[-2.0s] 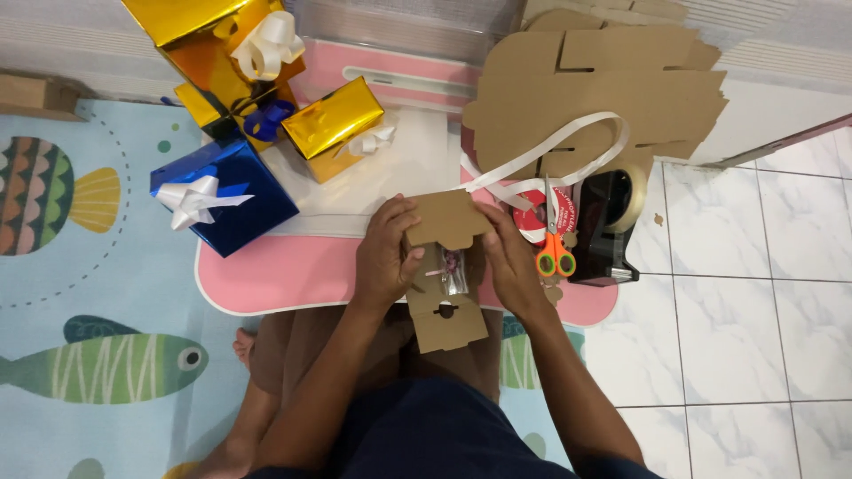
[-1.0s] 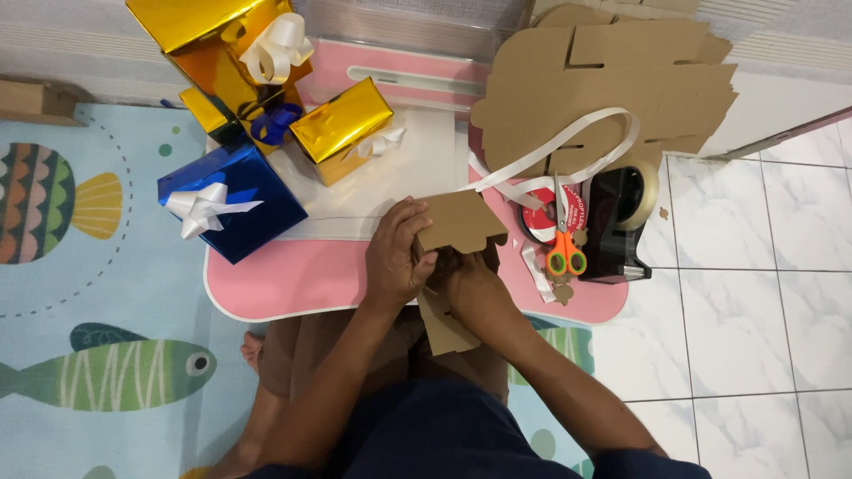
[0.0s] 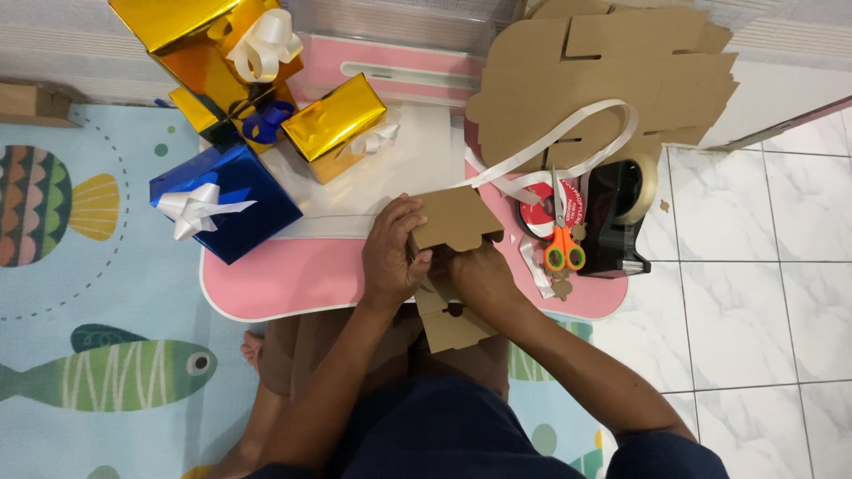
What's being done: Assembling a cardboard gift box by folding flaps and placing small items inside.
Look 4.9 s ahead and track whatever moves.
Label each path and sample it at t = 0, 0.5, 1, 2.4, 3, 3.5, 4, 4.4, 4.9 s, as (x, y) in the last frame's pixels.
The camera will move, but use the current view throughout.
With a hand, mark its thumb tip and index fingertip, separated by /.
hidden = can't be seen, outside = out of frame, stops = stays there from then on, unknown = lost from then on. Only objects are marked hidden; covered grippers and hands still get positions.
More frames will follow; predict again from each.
left hand: (432, 256)/(425, 219) (433, 257)/(426, 218) (434, 265)/(426, 218) (425, 275)/(426, 222) (410, 284)/(422, 230) (413, 282)/(422, 236) (421, 278)/(424, 236) (424, 280)/(437, 243) (428, 279)/(436, 244)
right hand: (461, 258)/(462, 269) (465, 288)/(460, 257) (492, 278)/(508, 195) (454, 267)/(476, 226) (465, 277)/(479, 271) (472, 271)/(486, 252) (473, 275)/(473, 253) (465, 358)/(466, 289) (479, 310)/(477, 302)

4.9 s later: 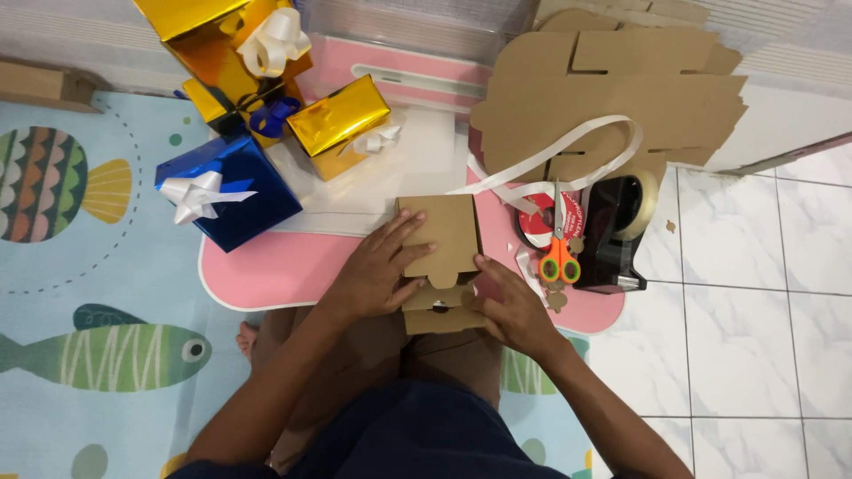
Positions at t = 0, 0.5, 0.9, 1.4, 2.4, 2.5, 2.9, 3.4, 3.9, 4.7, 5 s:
left hand: (424, 280)/(434, 245) (423, 277)/(435, 244) (427, 277)/(435, 245) (425, 278)/(435, 245) (435, 291)/(432, 250) (435, 289)/(433, 249) (442, 283)/(447, 254) (438, 278)/(432, 261) (436, 275)/(443, 246) (437, 312)/(447, 249) (433, 309)/(446, 252)
right hand: (474, 313)/(473, 306) (470, 322)/(485, 299) (469, 315)/(473, 294) (468, 311)/(463, 280) (468, 296)/(470, 287) (468, 296)/(469, 289) (470, 293)/(472, 291) (467, 292)/(470, 289) (466, 293)/(469, 290) (464, 277)/(473, 291) (469, 318)/(490, 250)

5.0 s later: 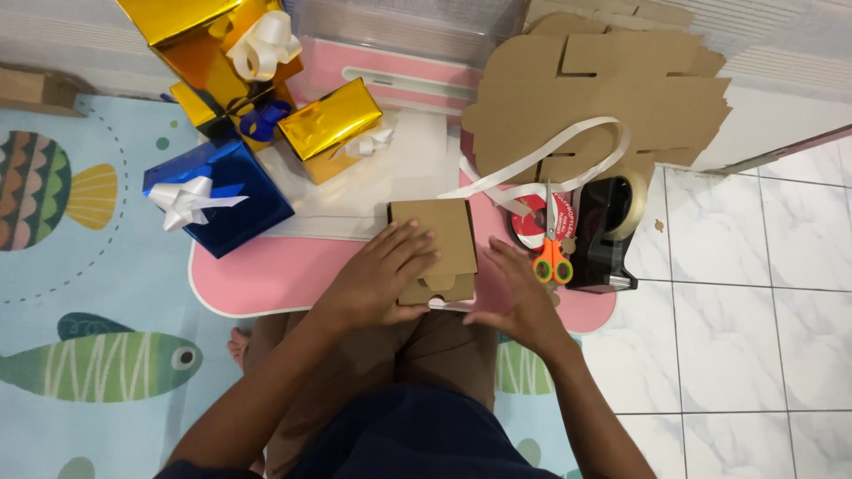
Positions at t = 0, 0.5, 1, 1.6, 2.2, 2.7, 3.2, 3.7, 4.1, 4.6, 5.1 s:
small brown cardboard box: (433, 250) (431, 248) (430, 247) (431, 246) (467, 321) (475, 345) (485, 359) (475, 338) (465, 334) (459, 322) (466, 325)
left hand: (427, 312)/(439, 255) (429, 300)/(440, 255) (430, 294)/(431, 263) (411, 311)/(403, 200) (440, 399)/(401, 249) (449, 407)/(426, 290) (447, 402)/(471, 369) (512, 396)/(445, 319) (501, 379)/(442, 325) (499, 364)/(470, 348) (504, 371)/(465, 324)
right hand: (463, 320)/(483, 252) (454, 304)/(462, 251) (454, 290)/(460, 258) (458, 307)/(467, 200) (507, 399)/(534, 254) (507, 408)/(508, 300) (545, 416)/(506, 325) (542, 336)/(518, 313) (531, 341)/(519, 352) (496, 354)/(489, 303) (502, 351)/(500, 307)

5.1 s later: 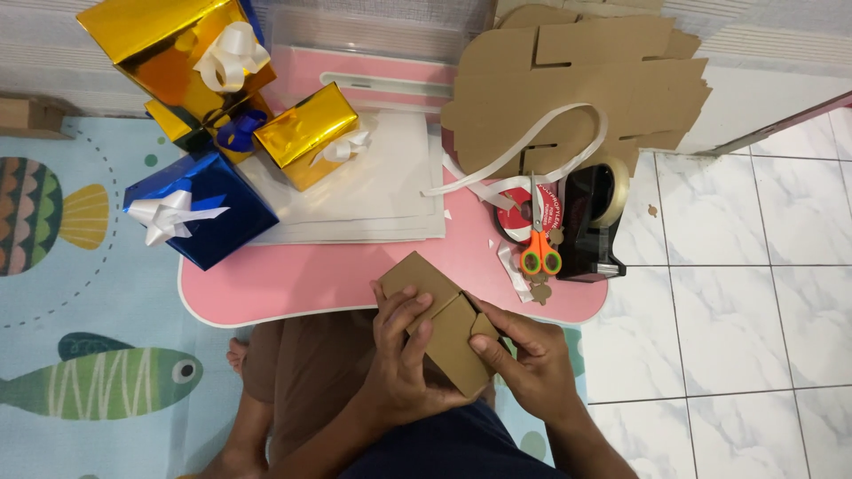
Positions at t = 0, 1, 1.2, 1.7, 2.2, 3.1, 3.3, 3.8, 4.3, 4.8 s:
small brown cardboard box: (438, 322) (435, 402) (436, 402) (440, 318) (443, 310) (435, 312) (436, 313) (437, 317) (443, 338) (440, 274)
left hand: (482, 367)/(431, 321) (440, 476)/(442, 374) (439, 475)/(442, 375) (447, 389)/(447, 298) (451, 378)/(446, 287) (434, 386)/(432, 284) (433, 383)/(438, 287) (439, 380)/(442, 290) (447, 396)/(453, 311) (438, 375)/(392, 284)
right hand: (474, 346)/(471, 303) (459, 396)/(436, 339) (464, 395)/(437, 337) (465, 311)/(439, 249) (472, 302)/(446, 244) (479, 311)/(449, 246) (464, 314)/(443, 252) (458, 314)/(438, 257) (464, 348)/(435, 259) (466, 286)/(478, 239)

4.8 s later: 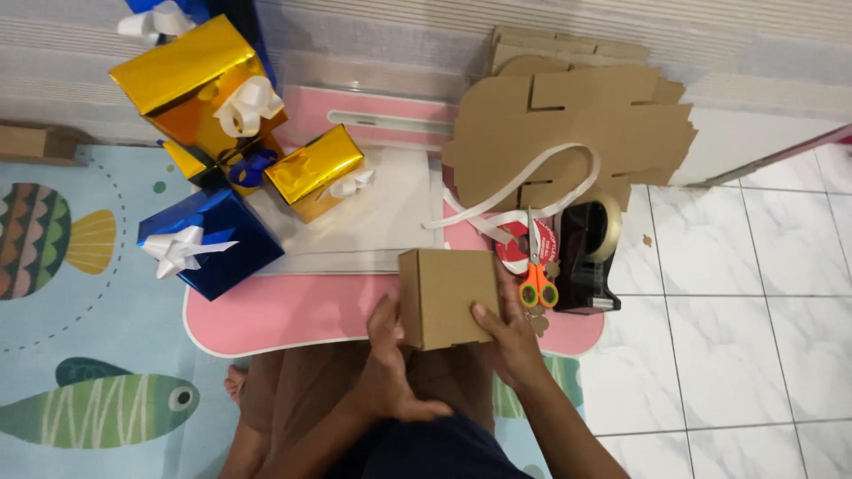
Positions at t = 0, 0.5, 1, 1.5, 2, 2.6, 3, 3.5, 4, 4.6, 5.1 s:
small brown cardboard box: (450, 298) (443, 302) (439, 306) (458, 342) (447, 306) (412, 288) (406, 306) (411, 322) (408, 305) (428, 324) (442, 378)
left hand: (448, 400)/(405, 309) (428, 325)/(384, 271) (417, 329)/(377, 270) (423, 340)/(421, 281) (410, 316)/(406, 273) (382, 313)/(366, 276) (397, 358)/(375, 327) (404, 371)/(345, 346) (400, 345)/(340, 309) (407, 337)/(368, 272) (417, 350)/(421, 348)
right hand: (476, 311)/(487, 265) (473, 321)/(492, 268) (470, 338)/(485, 276) (489, 305)/(475, 272) (480, 294)/(478, 249) (469, 305)/(468, 254) (462, 349)/(479, 306) (468, 359)/(480, 334) (455, 334)/(472, 303) (486, 314)/(479, 266) (485, 351)/(465, 334)

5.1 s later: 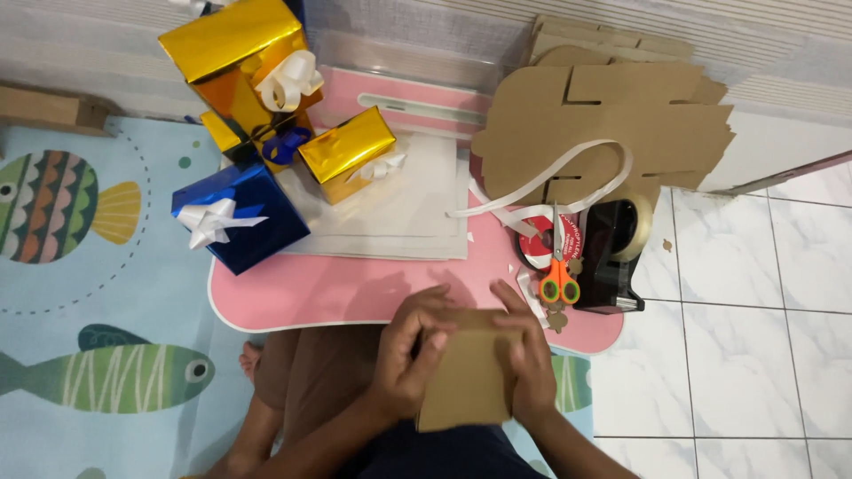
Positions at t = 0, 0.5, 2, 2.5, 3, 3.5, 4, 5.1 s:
small brown cardboard box: (466, 369) (483, 413) (447, 292) stops
left hand: (445, 340)/(449, 337) (479, 424)/(458, 420) (376, 279)/(370, 257) (381, 280)/(377, 253) (386, 282)/(379, 253) (382, 275)/(379, 247) (355, 184)/(347, 139) (356, 179)/(353, 144)
right hand: (510, 345)/(489, 327) (550, 415)/(520, 411) (447, 173)/(468, 155) (451, 171)/(463, 160) (461, 174)/(466, 169) (457, 161)/(465, 162) (461, 166)/(464, 161) (463, 163)/(468, 150)

